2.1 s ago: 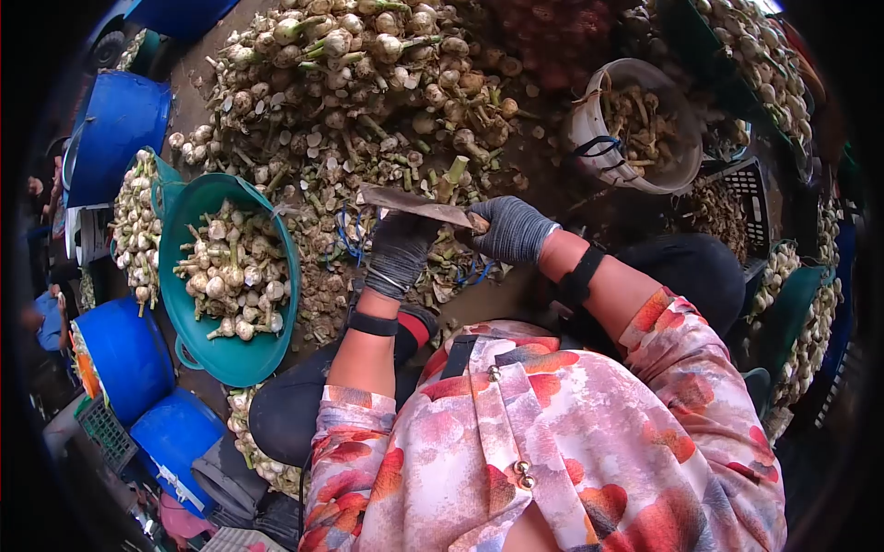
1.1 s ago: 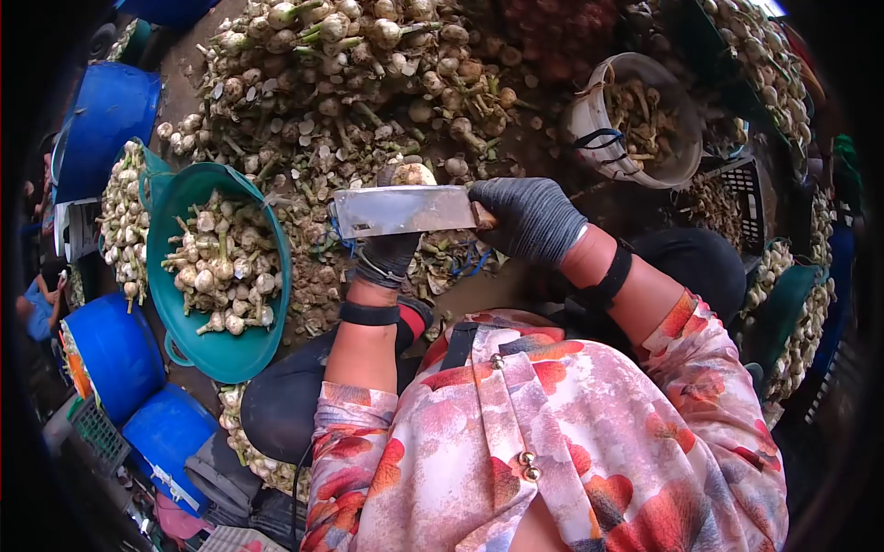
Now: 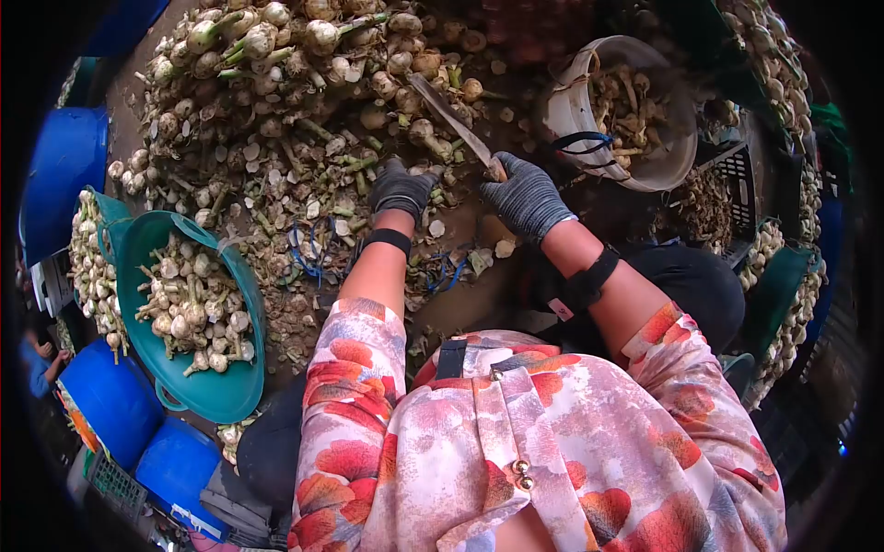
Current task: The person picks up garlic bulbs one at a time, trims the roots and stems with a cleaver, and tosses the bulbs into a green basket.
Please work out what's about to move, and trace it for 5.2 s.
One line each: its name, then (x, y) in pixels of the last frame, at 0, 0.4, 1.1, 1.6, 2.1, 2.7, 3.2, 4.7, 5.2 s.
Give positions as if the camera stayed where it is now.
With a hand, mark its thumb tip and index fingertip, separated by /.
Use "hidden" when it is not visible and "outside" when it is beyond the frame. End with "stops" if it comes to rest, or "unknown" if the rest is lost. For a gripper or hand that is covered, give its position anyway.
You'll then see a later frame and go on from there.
steel cleaver with wooden handle: (453, 121) (407, 202) (425, 162) (404, 210) (472, 145) (384, 220) (407, 204) (438, 150) (443, 182)
garlic bulb: hidden (413, 181) (352, 244) (303, 269) hidden hidden hidden hidden hidden
garlic bulb: (421, 130) (421, 130) (421, 130) (421, 130) (420, 130) (381, 187) (371, 274) hidden hidden
left hand: (429, 173)/(390, 161) (425, 191)/(411, 177) (379, 240)/(334, 216) (263, 263)/(297, 249) (433, 146)/(414, 143) (397, 219)/(382, 186) (413, 275)/(367, 238) (449, 159)/(428, 150) (402, 219)/(401, 203)
right hand: (480, 187)/(487, 168) (466, 227)/(465, 210) (459, 219)/(464, 197) (423, 266)/(432, 249) (459, 190)/(474, 188) (456, 241)/(451, 222) (463, 238)/(459, 226) (457, 211)/(470, 201) (468, 231)/(475, 224)

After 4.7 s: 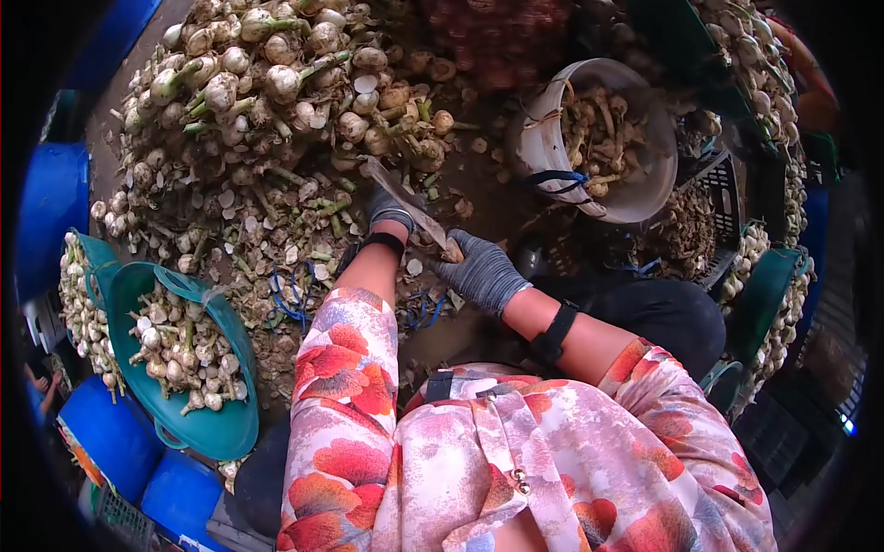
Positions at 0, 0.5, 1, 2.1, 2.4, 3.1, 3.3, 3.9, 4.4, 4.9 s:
steel cleaver with wooden handle: (407, 201) (415, 231) (389, 236) (359, 385) (496, 339) (482, 195) (488, 168) (380, 234) (339, 131) (382, 187)
garlic bulb: hidden (360, 278) (348, 312) (347, 332) (266, 530) hidden hidden hidden hidden hidden
large garlic bulb: hidden hidden hidden hidden hidden hidden hidden hidden (352, 235) (369, 206)
left hand: (422, 198)/(401, 188) (374, 280)/(372, 262) (366, 326)/(357, 286) (377, 360)/(352, 336) (285, 540)/(248, 516) (405, 189)/(396, 168) (443, 171)/(424, 144) (388, 241)/(389, 219) (359, 244)/(318, 194) (398, 213)/(385, 175)
right hand: (429, 265)/(442, 250) (443, 279)/(450, 269) (380, 306)/(385, 316) (442, 375)/(431, 352) (616, 386)/(637, 354) (507, 239)/(511, 211) (502, 211)/(507, 189) (449, 237)/(436, 219) (368, 204)/(384, 207) (446, 207)/(432, 184)

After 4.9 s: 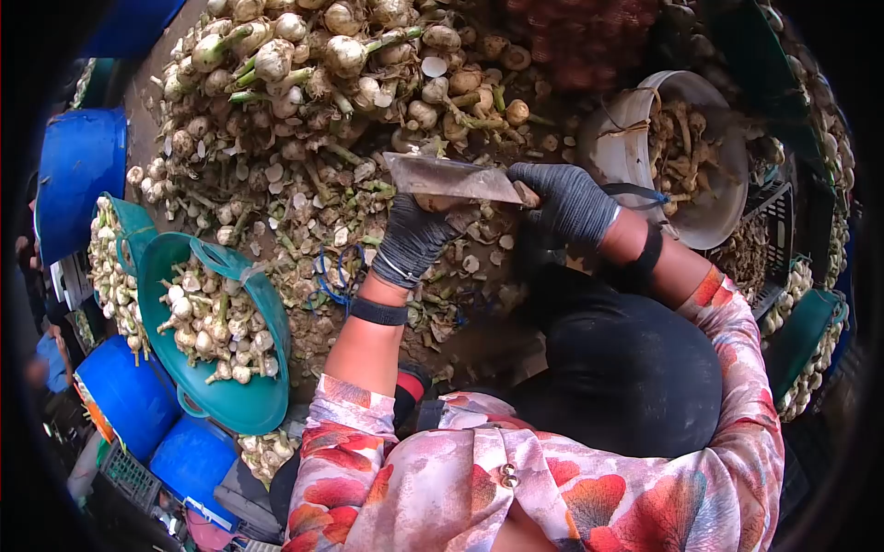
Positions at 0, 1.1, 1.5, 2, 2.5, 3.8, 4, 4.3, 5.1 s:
steel cleaver with wooden handle: (453, 179) (432, 268) (423, 286) (472, 187) (510, 112) (403, 240) (418, 237) (486, 173) (477, 184)
large garlic bulb: (437, 199) (429, 228) (410, 260) (167, 387) (264, 260) (394, 205) (393, 215) (176, 338) hidden
garlic bulb: hidden hidden hidden hidden hidden (422, 197) (422, 197) (422, 197) (449, 209)
left hand: (469, 209)/(458, 167) (449, 249)/(428, 211) (446, 281)/(400, 242) (181, 358)/(164, 376) (306, 255)/(249, 241) (361, 226)/(381, 196) (393, 229)/(375, 207) (195, 309)/(171, 319) (454, 211)/(445, 193)
right hand: (521, 210)/(509, 183) (500, 242)/(486, 227) (484, 251)/(470, 237) (525, 229)/(511, 209) (535, 141)/(534, 133) (476, 236)/(469, 220) (484, 225)/(478, 208) (530, 209)/(526, 189) (520, 218)/(513, 202)

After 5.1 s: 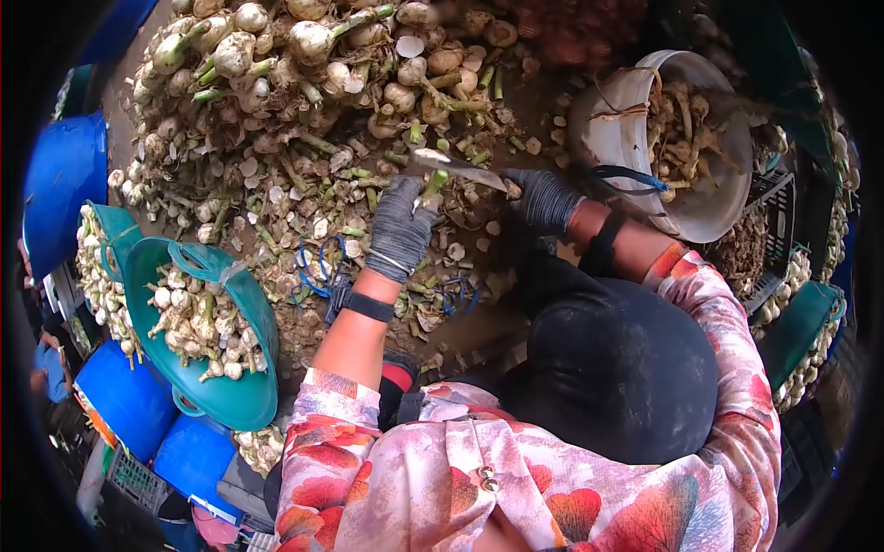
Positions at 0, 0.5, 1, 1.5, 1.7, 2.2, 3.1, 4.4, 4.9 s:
steel cleaver with wooden handle: (459, 170) (451, 83) (413, 217) (468, 175) (468, 151) (513, 126) (475, 148) (434, 229) (505, 159)
garlic bulb: (428, 199) (409, 183) (420, 172) (332, 272) (171, 364) hidden hidden hidden hidden
garlic bulb: hidden hidden hidden hidden hidden hidden (432, 190) (445, 183) (243, 274)
left hand: (433, 201)/(424, 182) (423, 205)/(413, 169) (417, 190)/(415, 154) (367, 275)/(323, 239) (170, 365)/(183, 323) (432, 99)/(413, 64) (446, 192)/(443, 168) (457, 216)/(440, 166) (248, 287)/(254, 247)
right hand: (506, 206)/(498, 188) (454, 176)/(464, 182) (504, 221)/(486, 193) (519, 198)/(510, 178) (517, 195)/(509, 173) (538, 181)/(540, 159) (531, 192)/(518, 167) (520, 233)/(500, 207) (539, 198)/(537, 169)

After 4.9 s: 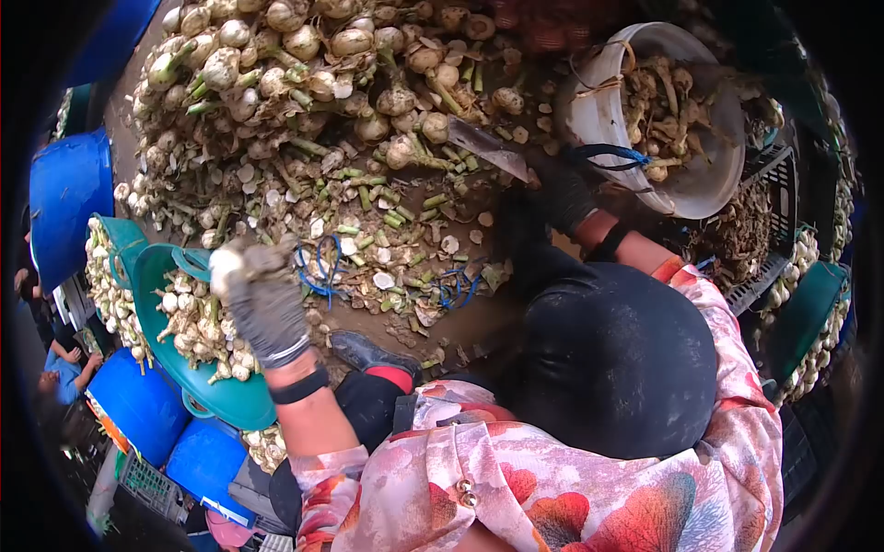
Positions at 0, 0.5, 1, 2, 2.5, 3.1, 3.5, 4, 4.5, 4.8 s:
steel cleaver with wooden handle: (489, 149) (548, 133) (494, 133) (419, 161) (419, 218) (459, 153) (460, 141) (422, 173) (441, 81) (438, 92)
garlic bulb: (507, 101) (484, 123) (460, 148) (416, 134) (423, 174) (182, 343) hidden hidden hidden hidden
large garlic bulb: (372, 127) (372, 127) (372, 127) (372, 127) (372, 127) (372, 127) (382, 137) (398, 152) (417, 172) (416, 162)
left hand: (236, 278)/(243, 242) (521, 106)/(511, 83) (476, 151)/(465, 132) (434, 168)/(417, 133) (446, 214)/(427, 169) (197, 299)/(204, 275) (381, 120)/(355, 122) (411, 184)/(398, 172) (434, 223)/(391, 161) (432, 174)/(409, 133)
right hand: (526, 185)/(522, 156) (548, 180)/(563, 149) (523, 181)/(522, 154) (492, 182)/(480, 157) (496, 213)/(476, 189) (509, 186)/(504, 166) (506, 176)/(502, 159) (487, 185)/(478, 167) (444, 144)/(451, 155) (455, 152)/(465, 139)

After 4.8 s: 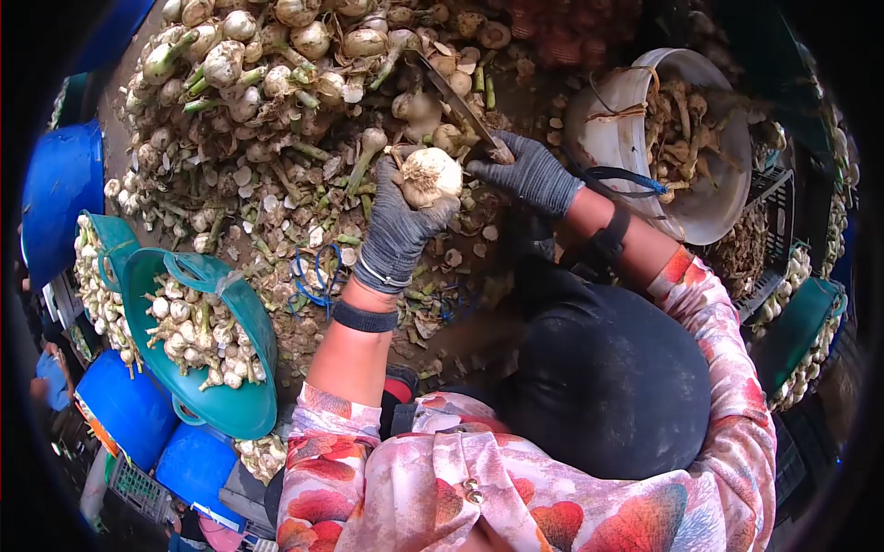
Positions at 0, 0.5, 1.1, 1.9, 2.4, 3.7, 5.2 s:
steel cleaver with wooden handle: (456, 103) (410, 228) (474, 161) (451, 156) (412, 207) (457, 142) (462, 92)
large garlic bulb: (430, 177) (428, 181) (365, 235) hidden hidden hidden hidden
small garlic bulb: (373, 141) (373, 141) (373, 141) (385, 129) (404, 172) hidden hidden
left hand: (453, 193)/(427, 147) (394, 179)/(422, 156) (402, 242)/(330, 209) (411, 134)/(387, 126) (428, 194)/(410, 167) (314, 205)/(311, 186) (439, 210)/(422, 158)
right hand: (471, 169)/(480, 154) (495, 227)/(486, 212) (522, 195)/(515, 171) (502, 187)/(497, 167) (481, 215)/(472, 196) (512, 196)/(509, 169) (469, 164)/(465, 179)

